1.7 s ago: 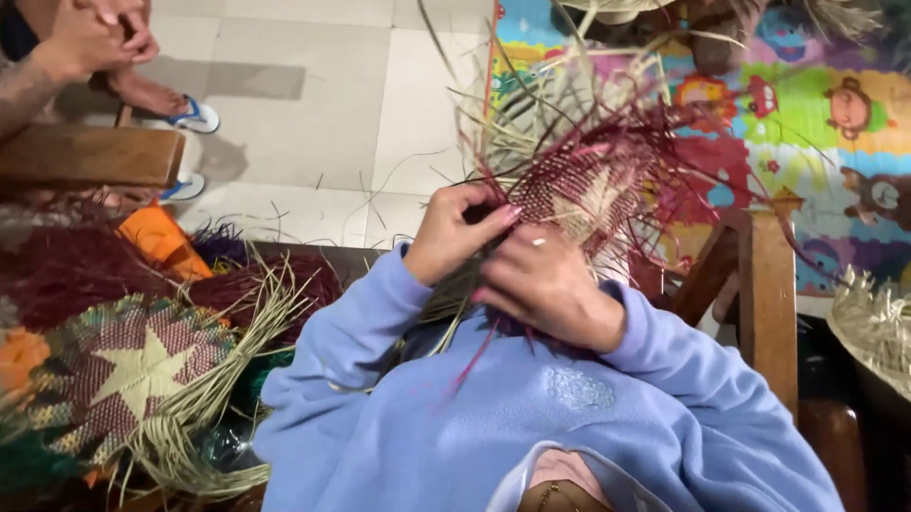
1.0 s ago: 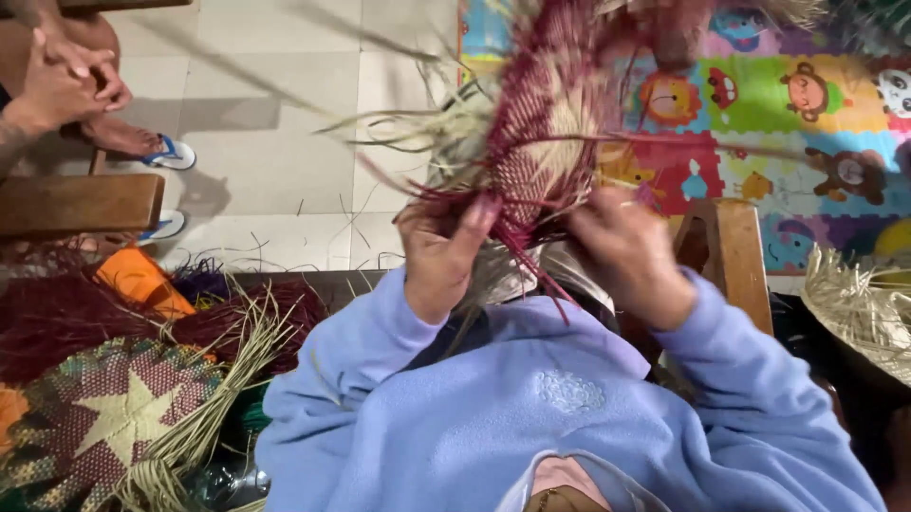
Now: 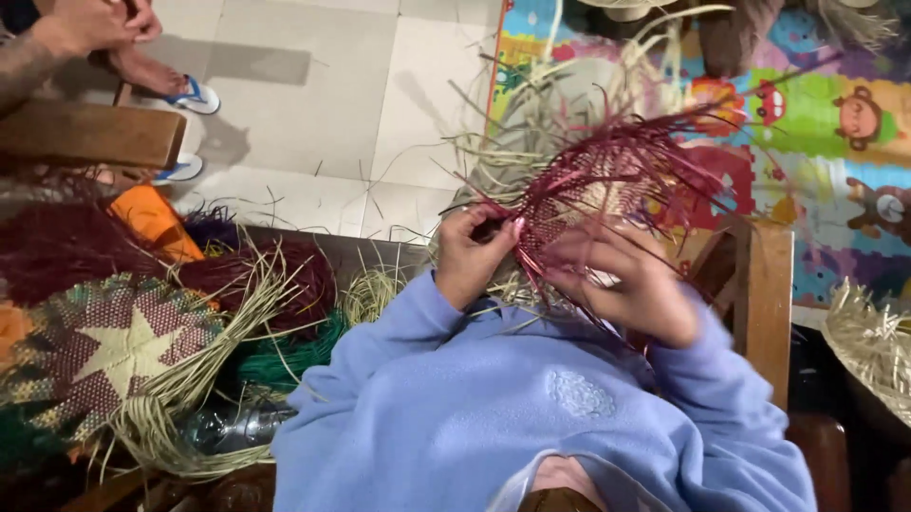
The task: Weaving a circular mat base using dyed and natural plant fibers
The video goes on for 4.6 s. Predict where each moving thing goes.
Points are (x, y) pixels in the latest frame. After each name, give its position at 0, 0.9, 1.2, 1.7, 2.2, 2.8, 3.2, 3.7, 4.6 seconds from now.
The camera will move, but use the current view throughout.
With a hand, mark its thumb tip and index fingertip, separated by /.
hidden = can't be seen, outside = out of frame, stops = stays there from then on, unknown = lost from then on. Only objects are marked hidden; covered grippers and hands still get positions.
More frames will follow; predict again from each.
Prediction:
right hand: (550, 279)/(549, 261) (532, 224)/(526, 212) (538, 225)/(543, 219) (507, 266)/(492, 262) (509, 270)/(485, 263) (560, 249)/(558, 231) (552, 256)/(555, 218) (530, 240)/(522, 223) (533, 213)/(527, 208)

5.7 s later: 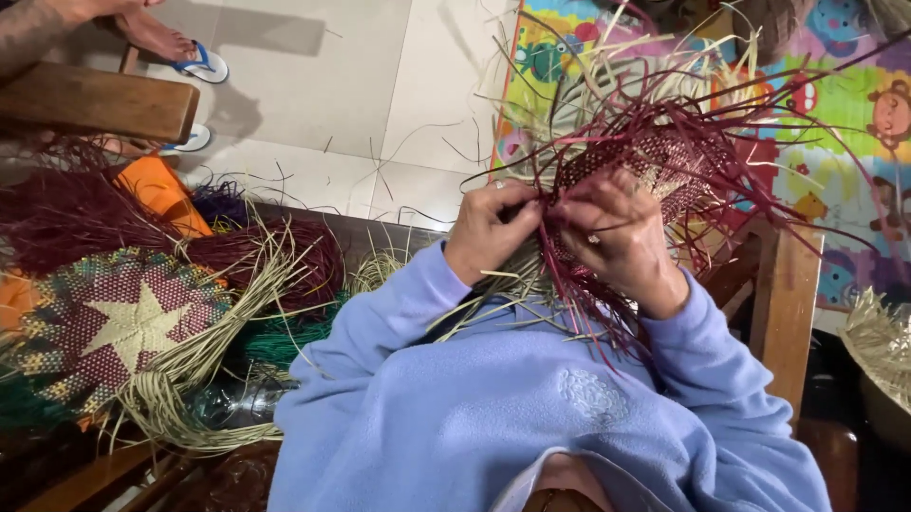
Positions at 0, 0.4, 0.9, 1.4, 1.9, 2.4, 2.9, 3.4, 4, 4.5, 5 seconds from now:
maroon and cream woven mat with loose fibers: (638, 192) (639, 193) (637, 196) (639, 195) (633, 201) (636, 197) (638, 198) (635, 206) (639, 210) (641, 201) (633, 201)
left hand: (543, 207)/(546, 203) (551, 214)/(547, 198) (551, 211)/(545, 207) (550, 208)/(544, 202) (554, 211)/(537, 215) (554, 213)/(545, 203) (556, 213)/(558, 202) (548, 202)/(545, 204) (571, 210)/(555, 206) (556, 204)/(544, 198) (544, 206)/(550, 207)
right hand: (555, 225)/(553, 207) (565, 205)/(554, 197) (554, 208)/(557, 196) (557, 270)/(556, 257) (720, 397)/(675, 392) (565, 220)/(563, 202) (579, 215)/(583, 202) (506, 269)/(494, 265) (502, 266)/(501, 263) (573, 276)/(557, 253) (574, 239)/(583, 209)

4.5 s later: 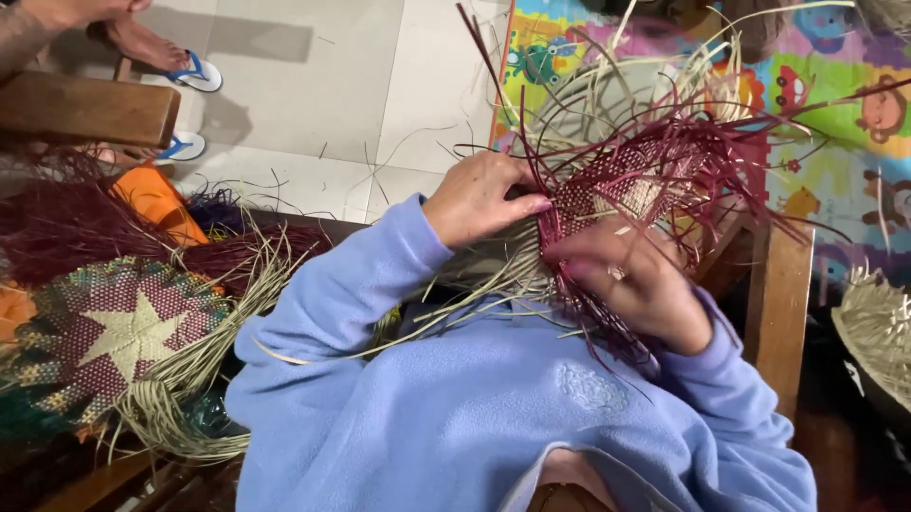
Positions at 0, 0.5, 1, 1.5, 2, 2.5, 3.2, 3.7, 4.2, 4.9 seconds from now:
left hand: (546, 202)/(534, 196) (534, 204)/(540, 205) (543, 215)/(546, 212) (540, 210)/(542, 209) (533, 212)/(530, 210) (525, 201)/(530, 195) (532, 198)/(538, 196) (537, 207)/(534, 199) stops
right hand: (564, 273)/(548, 251) (566, 236)/(572, 207) (580, 221)/(572, 207) (554, 230)/(542, 201) (551, 217)/(550, 197) (548, 197)/(541, 195) (543, 210)/(533, 199) (541, 199)/(545, 191) (546, 217)/(553, 205) (562, 204)/(553, 194)

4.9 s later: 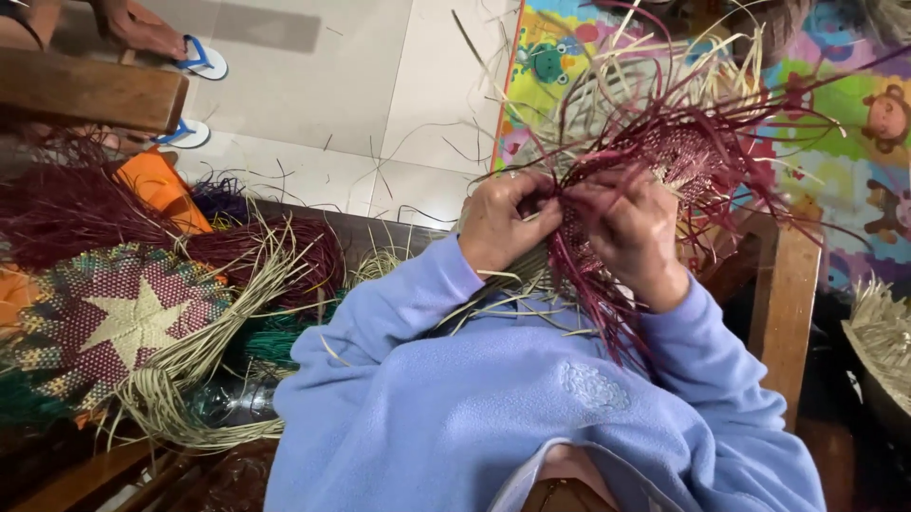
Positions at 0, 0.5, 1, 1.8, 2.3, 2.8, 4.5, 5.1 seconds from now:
maroon and cream woven mat with loose fibers: (643, 188) (641, 190) (643, 196) (646, 193) (637, 203) (628, 204) (628, 210) (625, 203)
left hand: (559, 203)/(553, 190) (550, 196)/(549, 191) (564, 203)/(552, 194) (564, 200)/(565, 199) (543, 200)/(535, 195) (518, 201)/(531, 198) (553, 210)/(538, 218) (538, 209)/(534, 208)
right hand: (578, 200)/(570, 190) (565, 225)/(568, 215) (648, 313)/(618, 301) (535, 244)/(539, 235) (701, 327)/(611, 286) (802, 233)/(754, 211) (686, 303)/(701, 315) (569, 234)/(552, 210)

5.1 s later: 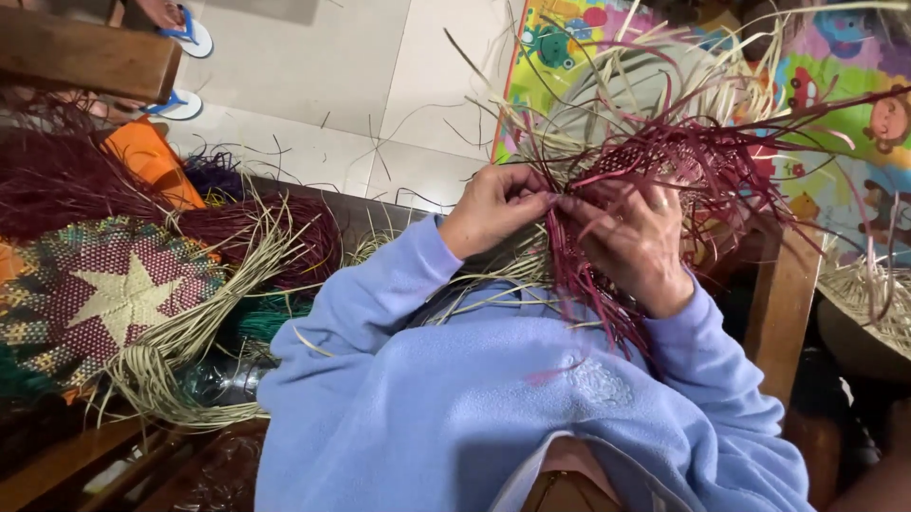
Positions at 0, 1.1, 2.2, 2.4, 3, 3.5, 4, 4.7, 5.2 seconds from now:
maroon and cream woven mat with loose fibers: (641, 196) (649, 186) (659, 186) (660, 185) (662, 186) (657, 188) (665, 191) (674, 194) (657, 197)
left hand: (549, 199)/(544, 198) (557, 193)/(555, 180) (568, 200)/(561, 199) (568, 196)/(570, 192) (568, 201)/(569, 194) (567, 193)/(566, 176) (568, 200)/(569, 191) (581, 193)/(587, 187) (581, 191)/(580, 179)
right hand: (581, 226)/(566, 201) (571, 191)/(573, 186) (584, 189)/(584, 176) (576, 206)/(584, 191) (589, 192)/(585, 179) (581, 236)/(580, 221) (594, 207)/(597, 190) (554, 260)/(526, 252) (555, 345)/(518, 335)

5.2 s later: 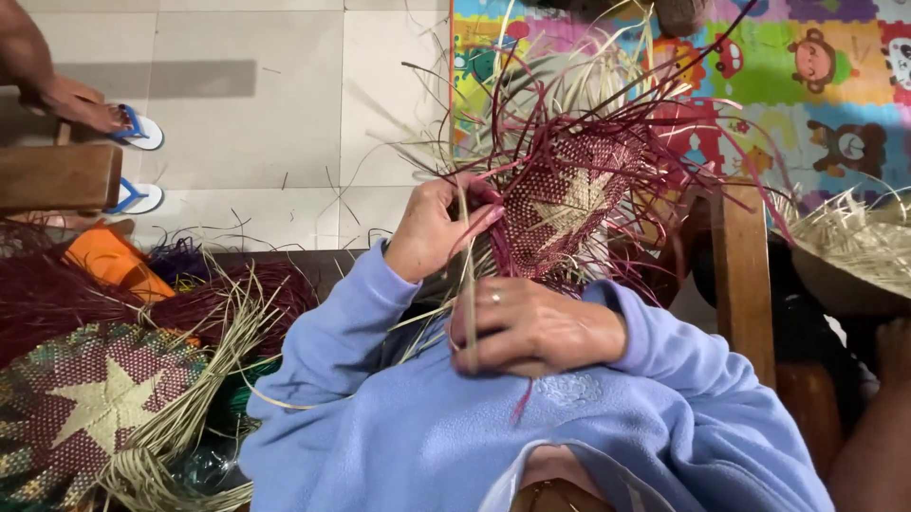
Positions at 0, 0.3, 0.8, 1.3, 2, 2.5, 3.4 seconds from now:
left hand: (503, 208)/(499, 198) (488, 214)/(476, 198) (394, 220)/(399, 215) (277, 225)/(276, 218) (484, 216)/(480, 215) (486, 221)/(485, 214) (483, 210)/(485, 200)
right hand: (481, 368)/(454, 365) (592, 300)/(526, 201) (521, 228)/(506, 210) (512, 233)/(507, 212) (514, 235)/(499, 204) (515, 230)/(490, 214) (514, 206)/(492, 200)

